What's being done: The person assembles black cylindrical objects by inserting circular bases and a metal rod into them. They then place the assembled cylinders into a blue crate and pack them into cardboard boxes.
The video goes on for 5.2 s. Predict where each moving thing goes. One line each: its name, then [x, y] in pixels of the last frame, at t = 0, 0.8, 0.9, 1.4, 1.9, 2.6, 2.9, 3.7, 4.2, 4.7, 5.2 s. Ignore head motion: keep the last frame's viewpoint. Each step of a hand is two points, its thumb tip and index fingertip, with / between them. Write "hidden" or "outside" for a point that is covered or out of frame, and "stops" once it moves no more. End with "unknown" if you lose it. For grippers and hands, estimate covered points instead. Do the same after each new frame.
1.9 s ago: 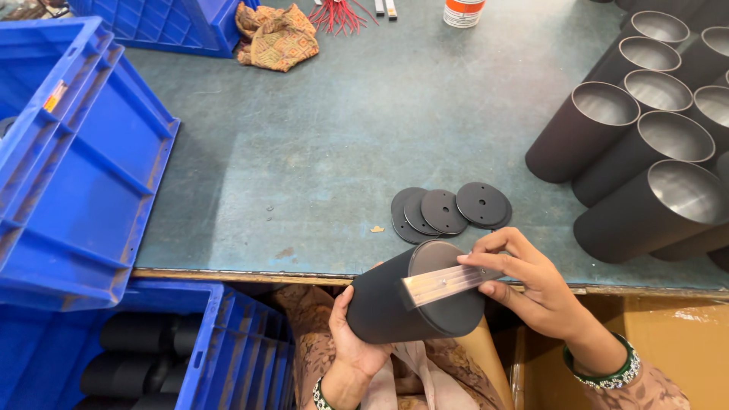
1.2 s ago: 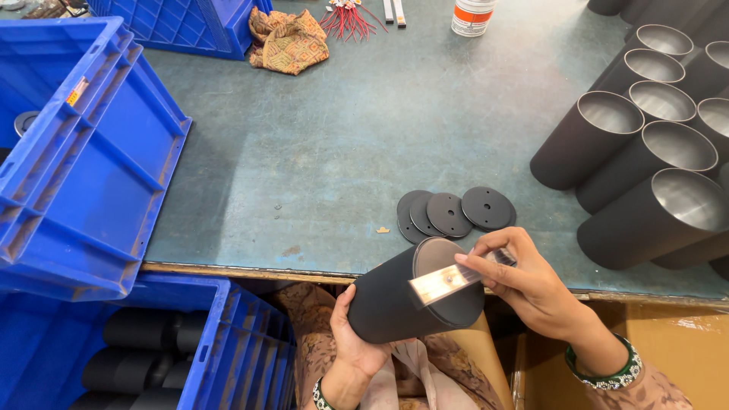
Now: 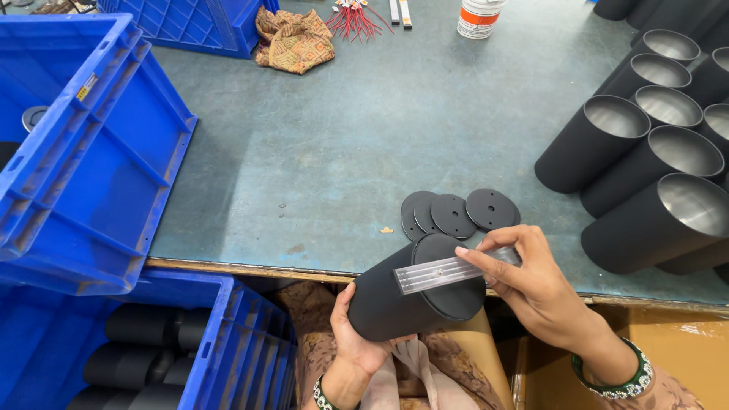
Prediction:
black metal cylinder: [413, 290] [407, 293] [406, 293] [394, 298] [405, 319] [379, 275] [371, 272] [364, 280] [356, 278] [345, 211] [329, 215]
metal bar with two pins: [453, 270] [451, 287] [451, 287] [457, 298] [471, 307] [443, 241] [442, 262] [433, 274] [440, 264] [539, 229] [542, 226]
left hand: [348, 284]/[389, 276] [345, 290]/[371, 264] [343, 292]/[368, 264] [335, 314]/[342, 264] [381, 373]/[373, 350] [330, 313]/[307, 254] [325, 306]/[301, 246] [313, 307]/[300, 250] [318, 312]/[289, 251] [363, 215]/[360, 168] [421, 362]/[424, 338]
right hand: [491, 279]/[460, 250] [455, 290]/[443, 263] [455, 294]/[442, 265] [468, 305]/[448, 278] [449, 267]/[433, 249] [446, 241]/[454, 207] [446, 250]/[435, 232] [426, 249]/[435, 270] [445, 241]/[440, 255] [522, 215]/[547, 222] [514, 265]/[516, 254]

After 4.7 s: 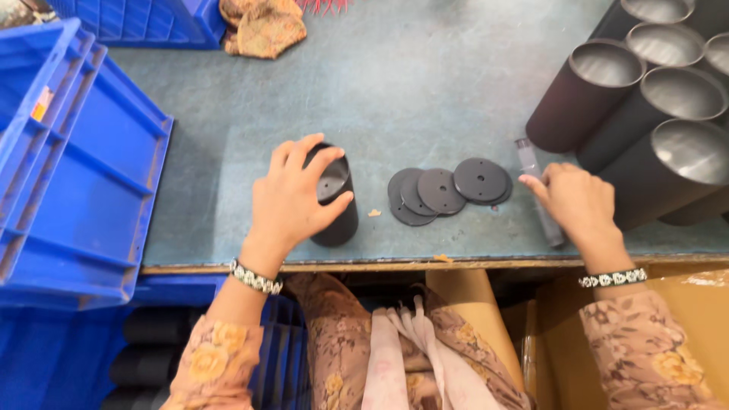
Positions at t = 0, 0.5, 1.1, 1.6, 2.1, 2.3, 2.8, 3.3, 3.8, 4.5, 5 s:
large cardboard carton: [672, 342] [672, 342] [672, 342] [672, 342] [672, 342] [672, 342] [685, 409] outside outside outside outside
left hand: [349, 199]/[339, 150] [424, 337]/[426, 314] [386, 237]/[382, 220] [377, 253]/[369, 246] [388, 284]/[377, 279] [391, 284]/[380, 275] [407, 288]/[401, 277] [405, 296]/[403, 288] [509, 384]/[520, 353] outside/[556, 401] outside/[560, 402]
right hand: [519, 179]/[546, 183] [504, 235]/[506, 223] [614, 391]/outside outside outside outside unknown

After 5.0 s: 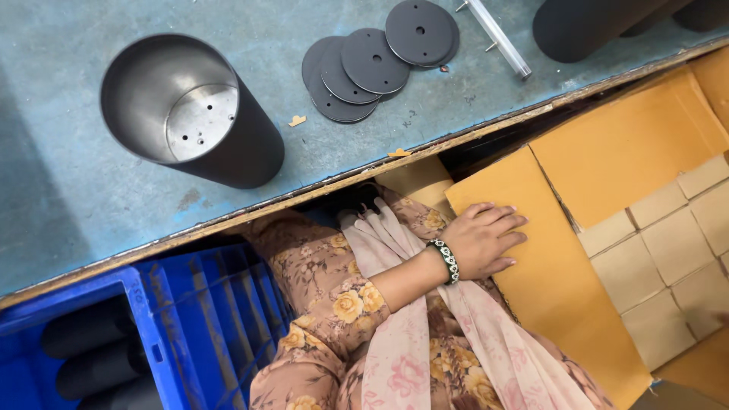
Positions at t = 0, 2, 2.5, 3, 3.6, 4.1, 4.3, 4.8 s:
small cardboard box: hidden [669, 275] [638, 216] [554, 55] [525, 20] [502, 26] [498, 34] [483, 27]
large cardboard carton: [627, 245] [604, 236] outside stops
left hand: [512, 264]/[520, 238] [510, 258]/[522, 235] [541, 287]/[528, 204] [449, 182]/[408, 84] [447, 101]/[434, 14] [480, 94]/[485, 0] [475, 80]/outside outside
right hand: [645, 295]/[665, 303] [645, 217]/[661, 228] unknown

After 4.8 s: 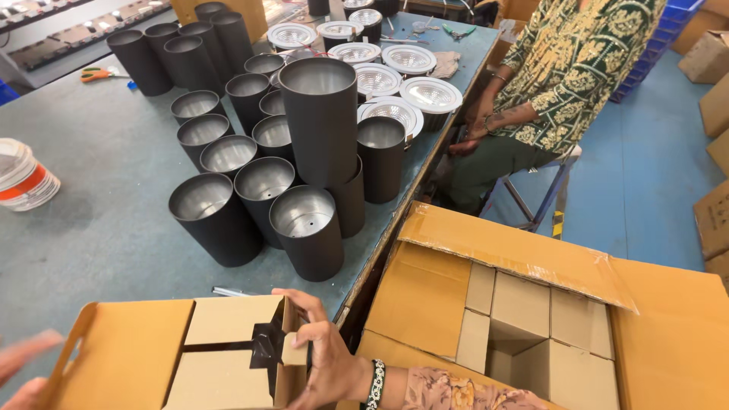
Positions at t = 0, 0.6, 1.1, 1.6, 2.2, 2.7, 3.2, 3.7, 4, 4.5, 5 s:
small cardboard box: [228, 353] [234, 349] [222, 347] [161, 378] [213, 354] [218, 377] outside stops
clear plastic bag: hidden hidden [250, 340] [250, 340] [250, 340] [216, 363] [173, 393] [194, 333] [190, 350] [229, 266] [205, 275]
left hand: [71, 340]/[61, 299] [245, 366]/[227, 333] outside [261, 374]/[237, 360] [246, 394]/[224, 386] [222, 379]/[226, 368] [111, 355]/[132, 354] outside [126, 377]/[97, 353] [226, 275]/[221, 277] [213, 291]/[203, 284]
right hand: outside/[299, 337] [269, 403]/[302, 325] [269, 378]/[302, 310] [228, 347]/[223, 324] [272, 263]/[259, 264] [219, 401]/[201, 357] [211, 354]/[197, 313] [241, 291]/[236, 283] [226, 292]/[222, 267] outside outside

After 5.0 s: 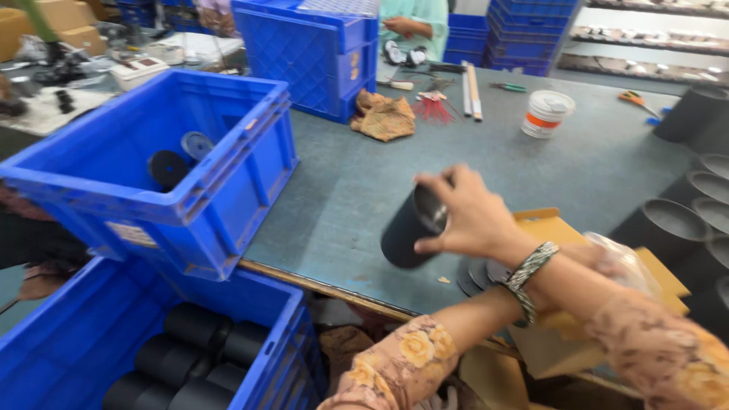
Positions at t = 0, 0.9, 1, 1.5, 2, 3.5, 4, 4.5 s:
black metal cylinder: [417, 224] [612, 233] [639, 220] [704, 219] outside hidden hidden [660, 211]
clear plastic bag: [617, 262] [578, 321] [591, 314] [592, 312] [563, 304] hidden hidden hidden
left hand: [611, 274]/[599, 263] [571, 280]/[579, 266] [587, 276]/[586, 268] [582, 242]/[586, 248] [584, 218]/[599, 229] unknown
right hand: [423, 252]/[417, 179] [599, 286]/[684, 184] [625, 275]/outside outside outside unknown

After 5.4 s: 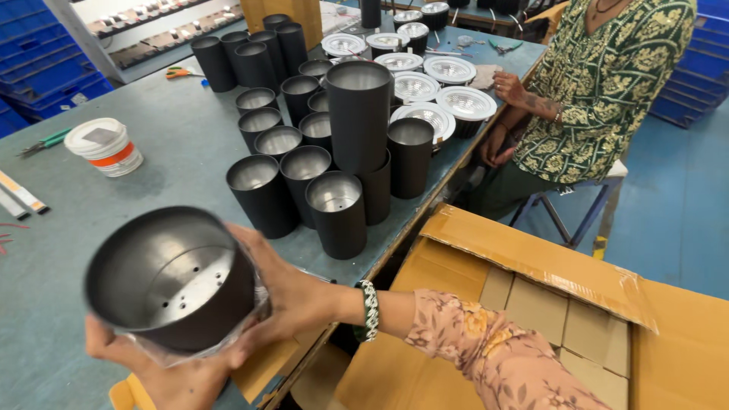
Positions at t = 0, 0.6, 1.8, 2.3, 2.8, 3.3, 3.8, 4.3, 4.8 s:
black metal cylinder: [173, 282] [198, 275] [242, 298] [251, 299] stops
small cardboard box: [245, 364] [245, 364] [245, 364] [245, 364] [259, 312] [249, 322] [243, 320] [264, 302] [264, 302]
clear plastic bag: [194, 347] [196, 338] [229, 303] [251, 305] [251, 295] [250, 296] [247, 292] [253, 293] [253, 293]
left hand: [254, 322]/[107, 305] [251, 312]/[116, 279] [170, 291]/[165, 273] [200, 314]/[169, 281] [307, 357]/[268, 300] [248, 317]/[244, 298] [265, 314]/[259, 293] [110, 377]/[130, 357] [235, 379]/[194, 358]
right hand: [241, 358]/[230, 224] [242, 318]/[234, 218] [260, 240]/[244, 264] [289, 232]/[277, 239] [287, 278]/[274, 249] [273, 349]/[267, 315] [270, 331]/[273, 299] [338, 277]/[319, 259] [318, 262]/[293, 202]

